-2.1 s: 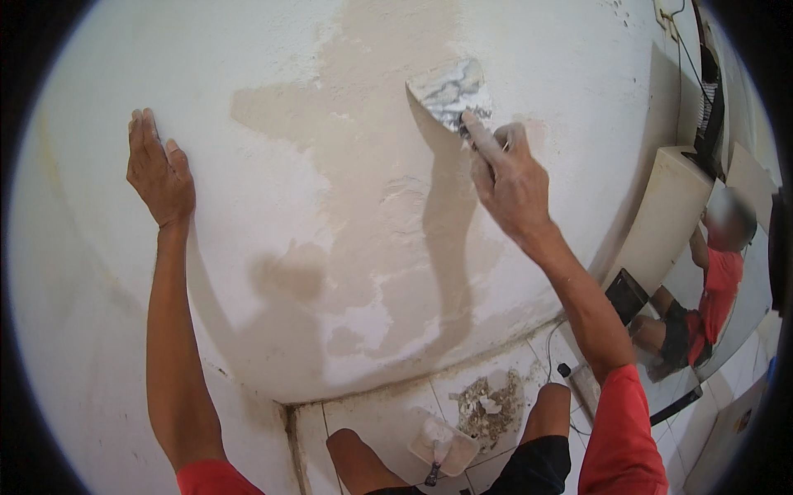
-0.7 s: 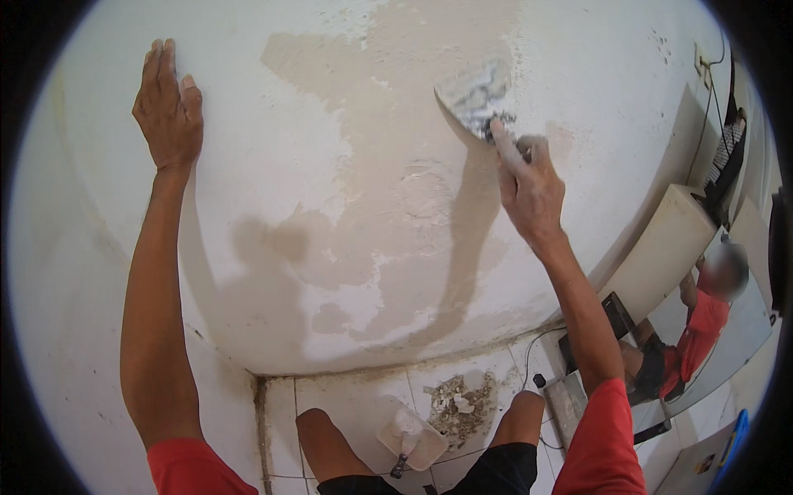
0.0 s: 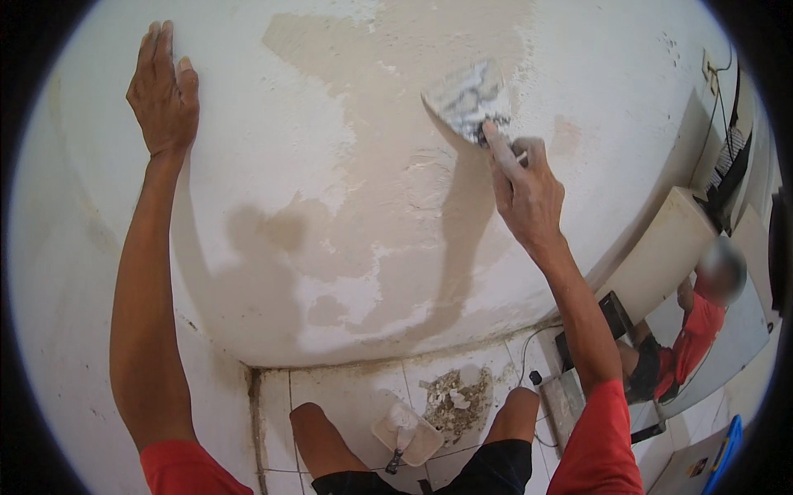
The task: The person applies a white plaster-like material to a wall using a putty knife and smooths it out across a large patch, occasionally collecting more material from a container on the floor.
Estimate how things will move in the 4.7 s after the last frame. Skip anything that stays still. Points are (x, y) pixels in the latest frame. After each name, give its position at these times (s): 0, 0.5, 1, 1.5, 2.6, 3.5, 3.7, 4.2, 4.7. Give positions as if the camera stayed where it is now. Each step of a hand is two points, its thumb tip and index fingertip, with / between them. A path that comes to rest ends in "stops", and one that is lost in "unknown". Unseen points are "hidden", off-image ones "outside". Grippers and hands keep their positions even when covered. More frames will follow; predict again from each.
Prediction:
wide metal putty knife: (471, 106) (513, 110) (514, 88) (501, 92) (485, 98) (474, 119) (484, 173) (504, 99) (468, 138)
right hand: (507, 171)/(493, 126) (559, 154)/(541, 123) (555, 150)/(539, 110) (557, 127)/(529, 104) (515, 159)/(497, 118) (502, 180)/(487, 140) (515, 222)/(500, 189) (542, 150)/(527, 120) (536, 133)/(496, 129)

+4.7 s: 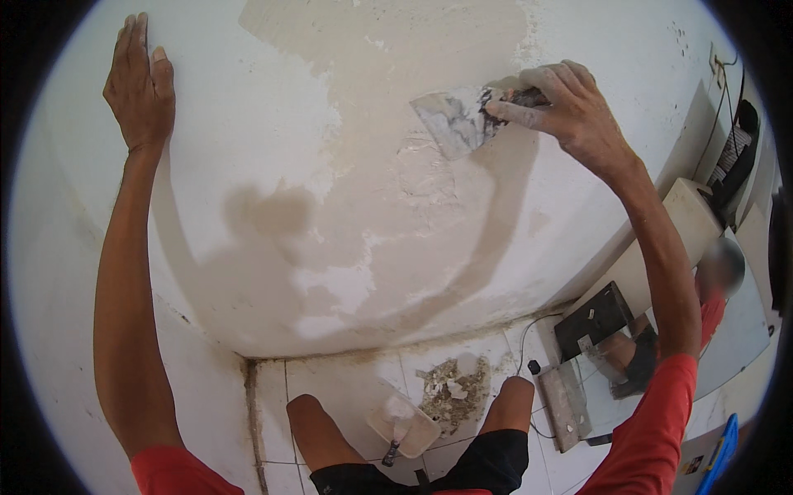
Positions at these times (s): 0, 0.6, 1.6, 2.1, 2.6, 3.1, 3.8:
wide metal putty knife: (463, 119) (576, 101) (585, 85) outside outside hidden hidden
right hand: (537, 115)/(494, 110) (619, 128)/(591, 109) (638, 119)/(616, 92) (550, 0)/outside outside unknown

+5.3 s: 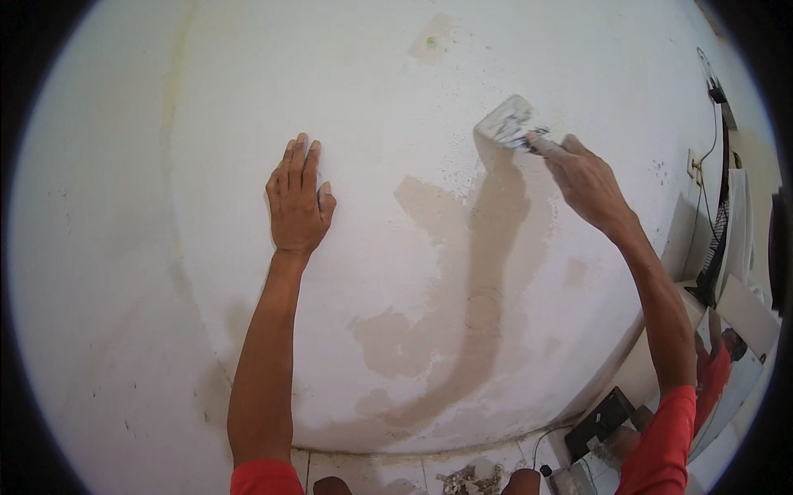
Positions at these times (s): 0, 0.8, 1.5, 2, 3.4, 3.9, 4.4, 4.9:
wide metal putty knife: (515, 126) (491, 57) (506, 56) outside (489, 466) outside (229, 467) (157, 462)
right hand: (550, 160)/(532, 129) (526, 91)/(517, 68) (534, 84)/(527, 68) (486, 16)/(478, 6) (502, 490)/(504, 471) outside (268, 493)/(250, 468) (187, 494)/(172, 473)

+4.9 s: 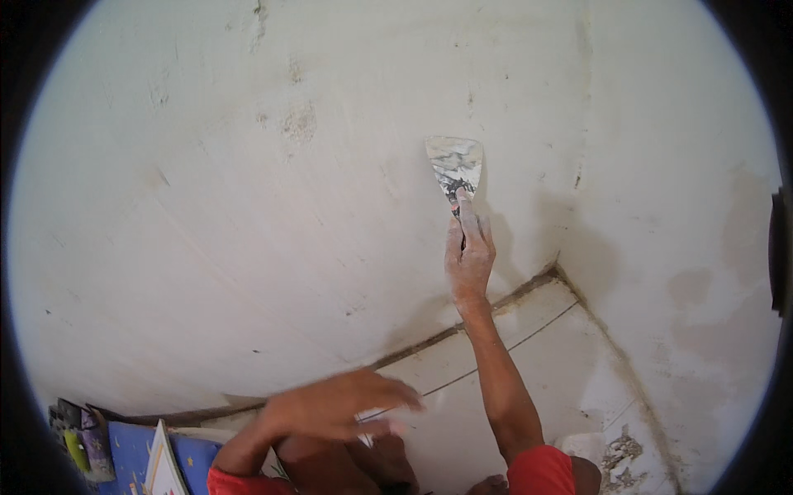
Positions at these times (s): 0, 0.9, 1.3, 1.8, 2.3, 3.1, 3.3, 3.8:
wide metal putty knife: (456, 172) (445, 151) (356, 222) (324, 178) (317, 127) (274, 68) (281, 68) (361, 219)
left hand: (402, 433)/(422, 411) (389, 490)/(396, 476) outside/(400, 485) (370, 489)/(387, 471) (365, 493)/(382, 476) (366, 485)/(386, 469) (353, 480)/(377, 470) (383, 476)/(399, 461)
right hand: (457, 224)/(464, 192) (444, 196)/(454, 180) (370, 269)/(366, 238) (332, 241)/(327, 204) (326, 207)/(328, 171) (293, 131)/(300, 89) (298, 123)/(302, 84) (365, 273)/(367, 231)

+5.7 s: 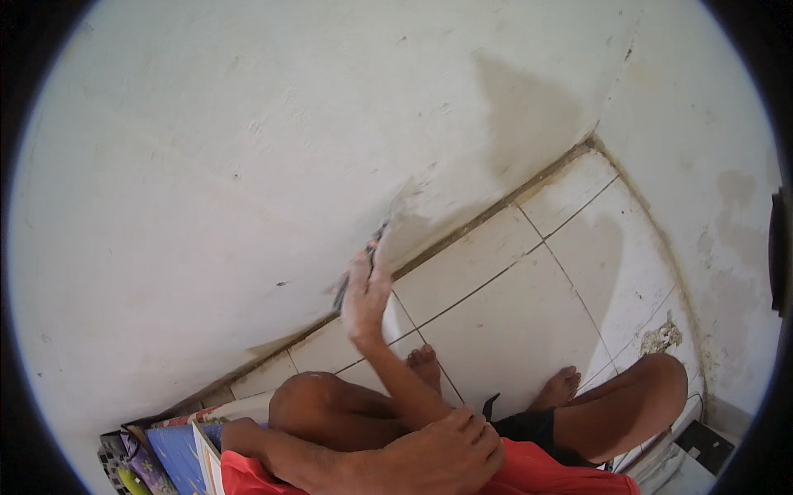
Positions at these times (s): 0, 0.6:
left hand: (479, 473)/(492, 451) (471, 464)/(487, 435)
right hand: (357, 258)/(385, 228) (375, 241)/(394, 217)

